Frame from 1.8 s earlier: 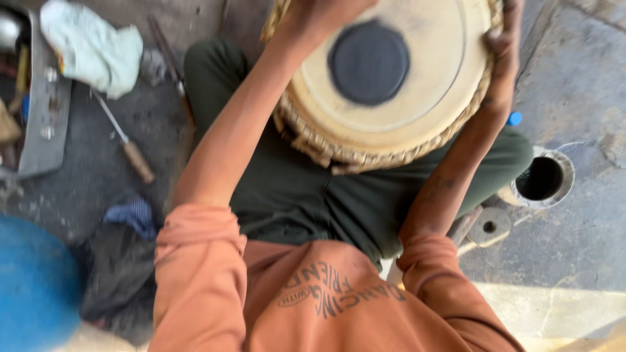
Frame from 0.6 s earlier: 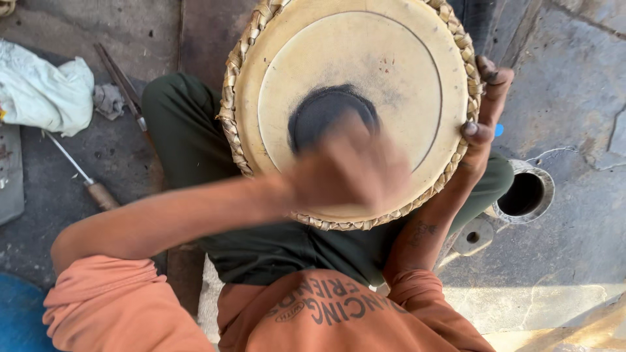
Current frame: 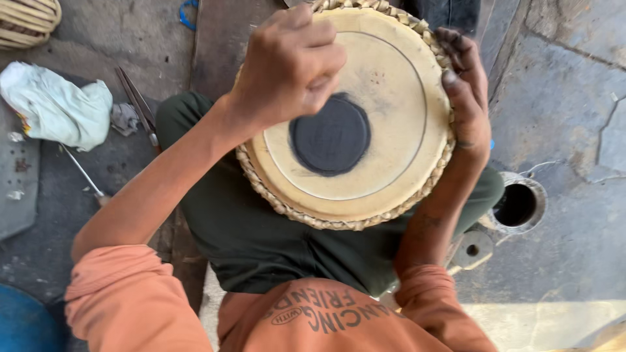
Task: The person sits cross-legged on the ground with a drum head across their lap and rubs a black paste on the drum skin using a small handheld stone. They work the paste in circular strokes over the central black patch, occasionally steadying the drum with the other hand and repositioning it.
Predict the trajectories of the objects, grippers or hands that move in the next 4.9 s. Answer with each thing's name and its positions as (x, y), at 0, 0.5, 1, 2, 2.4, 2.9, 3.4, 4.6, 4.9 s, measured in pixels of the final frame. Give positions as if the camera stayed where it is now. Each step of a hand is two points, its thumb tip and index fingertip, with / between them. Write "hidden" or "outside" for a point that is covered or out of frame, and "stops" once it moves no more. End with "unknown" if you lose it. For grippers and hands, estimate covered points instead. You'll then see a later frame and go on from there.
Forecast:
tabla drum with cream skin and black patch: (344, 115) (344, 108) (348, 103) (340, 102) (343, 102) (345, 96) (351, 95) stops
left hand: (342, 84)/(331, 91) (353, 110)/(342, 121) (363, 145)/(350, 159) (358, 68)/(349, 86) (378, 105)/(368, 120) (356, 50)/(349, 70) (394, 95)/(386, 112) (330, 67)/(326, 89) (333, 73)/(328, 92)
right hand: (454, 78)/(460, 27) (455, 67)/(447, 37) (464, 64)/(451, 35) (455, 64)/(445, 32) (458, 62)/(446, 32) (461, 59)/(452, 27) (471, 60)/(462, 25) (476, 62)/(468, 33) (476, 63)/(467, 31)

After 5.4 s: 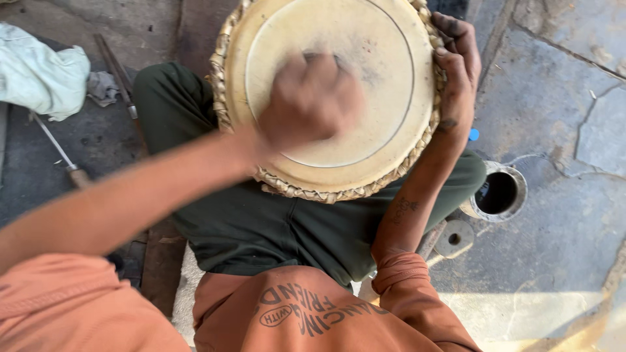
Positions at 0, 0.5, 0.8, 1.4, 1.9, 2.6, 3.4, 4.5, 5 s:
tabla drum with cream skin and black patch: (328, 83) (324, 86) (323, 84) (323, 82) (325, 83) (322, 83) (324, 88) (329, 106) (331, 107)
small dark polishing stone: hidden hidden hidden hidden hidden hidden (295, 73) (200, 110) (296, 38)
left hand: (329, 68)/(323, 84) (317, 53)/(313, 67) (341, 82)/(326, 89) (322, 43)/(308, 60) (316, 19)/(311, 34) (337, 86)/(328, 98) (256, 21)/outside (284, 30)/outside (291, 34)/outside
right hand: (444, 55)/(441, 21) (441, 57)/(436, 23) (439, 58)/(433, 23) (438, 58)/(431, 23) (439, 59)/(433, 24) (434, 60)/(429, 27) (286, 77)/(294, 23) (209, 117)/(207, 83) (277, 40)/(286, 15)

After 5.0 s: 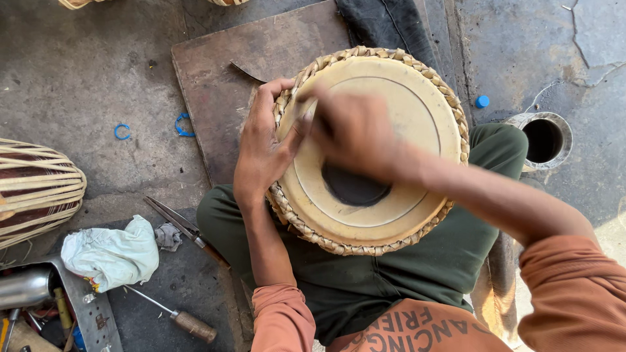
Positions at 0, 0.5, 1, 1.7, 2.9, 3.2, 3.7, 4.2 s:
small dark polishing stone: (319, 117) (292, 126) (302, 134) (319, 147) hidden hidden hidden hidden
left hand: (310, 115)/(289, 82) (304, 125)/(285, 73) (309, 105)/(292, 70) (316, 101)/(293, 70) (318, 106)/(295, 66) (319, 106)/(296, 68) (321, 105)/(299, 65) (322, 104)/(300, 63)
right hand: (304, 127)/(304, 106) (292, 135)/(293, 113) (301, 145)/(302, 123) (313, 155)/(316, 139) (322, 140)/(313, 120) (316, 198)/(317, 178) (325, 195)/(323, 173) (333, 162)/(330, 145)

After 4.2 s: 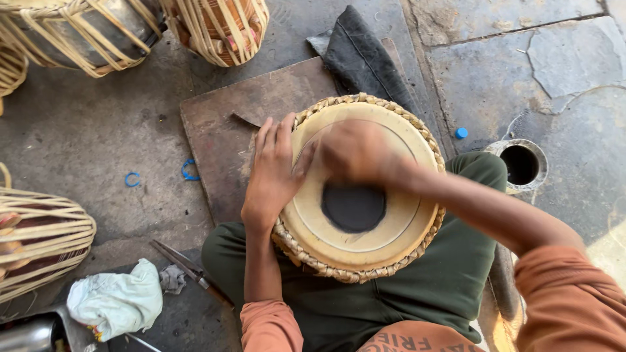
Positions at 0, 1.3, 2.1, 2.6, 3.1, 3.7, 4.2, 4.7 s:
tabla drum with cream skin and black patch: (357, 186) (359, 178) (352, 177) (352, 182) (345, 177) (343, 174) (345, 175) (346, 180)
small dark polishing stone: hidden hidden (484, 211) (485, 211) (478, 205) (475, 142) (349, 151) (338, 149)
left hand: (313, 144)/(292, 111) (311, 143)/(292, 124) (344, 172)/(312, 132) (415, 239)/(405, 178) (386, 217)/(358, 154) (390, 250)/(376, 213) (387, 264)/(393, 249) (324, 266)/(289, 240)

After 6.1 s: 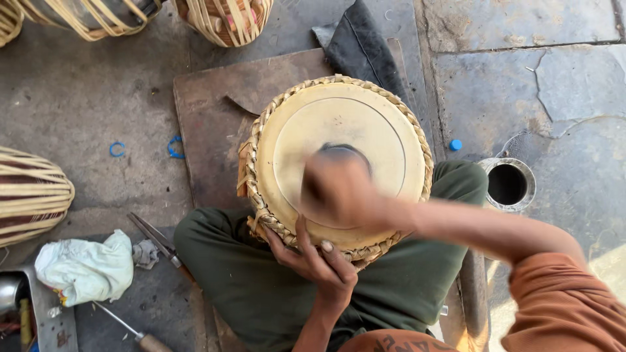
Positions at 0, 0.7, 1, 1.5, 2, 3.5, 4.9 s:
tabla drum with cream skin and black patch: (339, 165) (340, 155) (339, 178) (340, 161) (340, 176) (340, 170) (333, 166)
small dark polishing stone: (313, 186) (306, 147) (322, 94) (310, 180) hidden hidden (311, 132)
left hand: (321, 248)/(292, 220) (330, 237)/(296, 222) (327, 247)/(286, 229) (319, 245)/(275, 230) (314, 258)/(272, 237) (322, 250)/(282, 232) (304, 253)/(260, 227)
right hand: (313, 182)/(310, 159) (296, 193)/(306, 179) (304, 142)/(305, 133) (307, 168)/(306, 155) (326, 192)/(315, 174) (314, 167)/(310, 146) (302, 153)/(286, 130)

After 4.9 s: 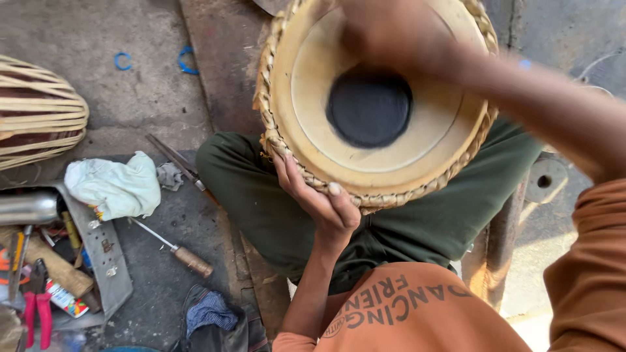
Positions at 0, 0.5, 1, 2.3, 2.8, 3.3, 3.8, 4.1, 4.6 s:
tabla drum with cream skin and black patch: (378, 86) (376, 95) (371, 95) (359, 101) stops
small dark polishing stone: (352, 39) (354, 31) (356, 22) hidden hidden hidden hidden hidden hidden
left hand: (334, 184)/(287, 155) (325, 192)/(285, 158) (377, 156)/(334, 121) (379, 57)/(374, 62) (411, 124)/(410, 129) (378, 74)/(378, 79) (388, 92)/(388, 98) (393, 94)/(392, 101) (364, 61)/(365, 68)

